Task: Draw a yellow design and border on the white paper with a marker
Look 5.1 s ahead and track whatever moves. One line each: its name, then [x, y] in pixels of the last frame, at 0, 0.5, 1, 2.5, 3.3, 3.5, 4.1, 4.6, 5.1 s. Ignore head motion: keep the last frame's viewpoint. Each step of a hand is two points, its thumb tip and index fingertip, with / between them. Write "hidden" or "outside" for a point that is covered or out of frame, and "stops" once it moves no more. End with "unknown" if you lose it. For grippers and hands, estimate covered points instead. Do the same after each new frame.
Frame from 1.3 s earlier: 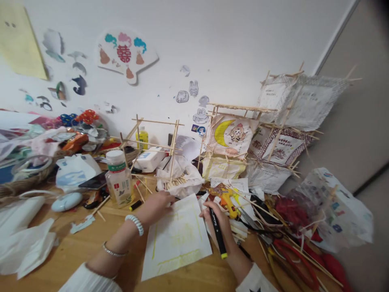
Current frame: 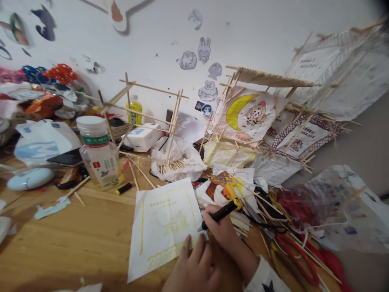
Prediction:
left hand: [218, 270]/[213, 266] [218, 274]/[212, 267] [217, 275]/[213, 267] [218, 276]/[215, 266] [220, 275]/[215, 267] [218, 277]/[215, 266] stops

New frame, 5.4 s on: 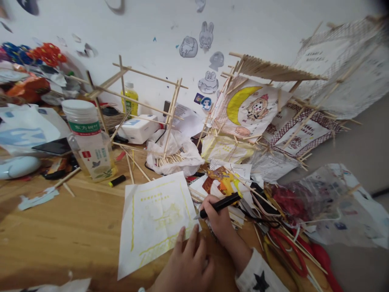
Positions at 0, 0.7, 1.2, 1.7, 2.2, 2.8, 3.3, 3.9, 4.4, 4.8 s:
black marker with yellow end: [219, 205] [219, 207] [214, 212] [213, 213] [215, 211] [216, 210] [217, 209] [214, 212] [216, 208] [218, 207]
left hand: [212, 269]/[208, 259] [211, 273]/[209, 259] [213, 272]/[210, 259] [213, 273]/[210, 260] [213, 274]/[211, 260] stops
right hand: [203, 203]/[204, 213] [204, 208]/[200, 205] [202, 213]/[200, 220] [198, 217]/[198, 223] [202, 212]/[201, 220] [204, 211]/[202, 220] [207, 210]/[208, 220] [202, 214]/[202, 222] [206, 208]/[204, 217] [207, 209]/[208, 219]

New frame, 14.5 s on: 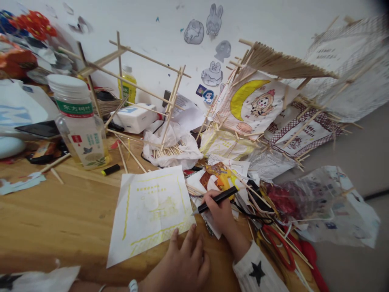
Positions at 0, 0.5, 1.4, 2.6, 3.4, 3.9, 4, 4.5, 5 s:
black marker with yellow end: [216, 200] [212, 204] [215, 202] [214, 203] [219, 198] [233, 194] [232, 197] [222, 201] [213, 245]
white paper with yellow drawing: [151, 210] [151, 210] [151, 210] [152, 209] [150, 212] [158, 214] [156, 213] [154, 214] [173, 191]
left hand: [206, 271]/[206, 255] [206, 270]/[206, 255] [206, 270]/[206, 255] [207, 269]/[206, 254] [205, 268]/[207, 254] [181, 191]/[178, 197] [162, 169]/[158, 174] [156, 176]/[155, 178] [157, 159]/[156, 165]
right hand: [205, 197]/[203, 205] [201, 203]/[199, 211] [204, 200]/[204, 209] [203, 201]/[204, 211] [209, 194]/[208, 205] [225, 184]/[217, 186] [221, 185]/[217, 182] [216, 186]/[215, 177] [201, 224]/[205, 215]

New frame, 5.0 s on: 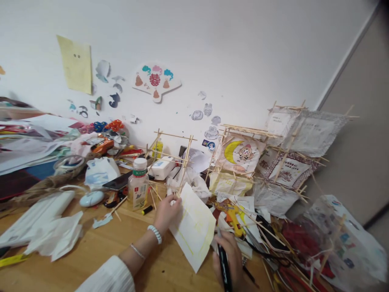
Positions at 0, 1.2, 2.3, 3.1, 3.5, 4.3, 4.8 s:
black marker with yellow end: [224, 267] [210, 244] [207, 244] [207, 240] [209, 243] [210, 237] [209, 239]
white paper with yellow drawing: [192, 225] [200, 224] stops
left hand: [180, 198]/[179, 204] [188, 203]/[187, 205] [182, 231]/[180, 222] [182, 231]/[180, 223] [187, 229]/[181, 223] stops
right hand: [214, 251]/[215, 239] [193, 236]/[192, 236] [190, 236]/[191, 239] [192, 237]/[194, 243] [192, 236]/[193, 239] [194, 233]/[197, 239] [194, 235]/[198, 241]

